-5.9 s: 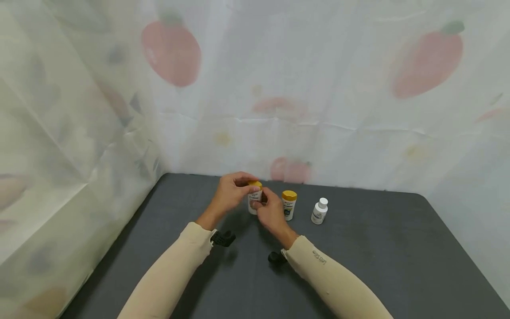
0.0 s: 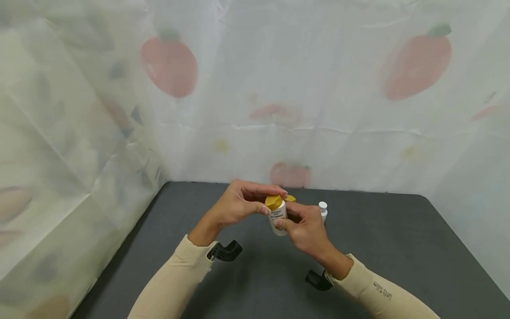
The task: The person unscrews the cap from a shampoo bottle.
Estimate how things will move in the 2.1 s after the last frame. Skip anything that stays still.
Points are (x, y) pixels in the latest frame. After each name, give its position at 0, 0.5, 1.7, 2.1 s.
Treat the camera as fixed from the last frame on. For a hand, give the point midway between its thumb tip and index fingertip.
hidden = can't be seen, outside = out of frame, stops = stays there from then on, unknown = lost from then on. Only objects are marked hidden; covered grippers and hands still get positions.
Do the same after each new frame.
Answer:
yellow bottle cap: (273, 202) (275, 200) (272, 189) (274, 192)
left hand: (271, 202) (273, 202) (271, 191) (274, 192)

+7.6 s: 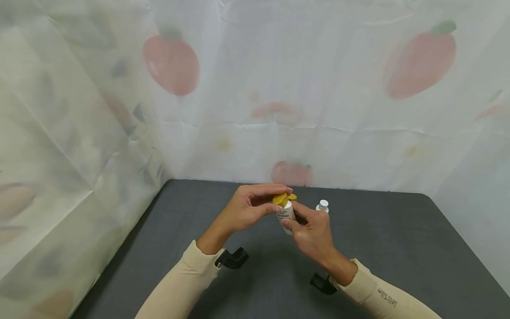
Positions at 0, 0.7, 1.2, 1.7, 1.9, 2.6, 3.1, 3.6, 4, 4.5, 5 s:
left hand: (279, 202) (283, 206) (286, 206) (283, 202) (284, 205) (279, 206) (286, 210) (282, 208) (280, 210) (285, 214) (285, 213)
right hand: (276, 213) (274, 216) (274, 217) (276, 215) (276, 216) (278, 217) (276, 221) stops

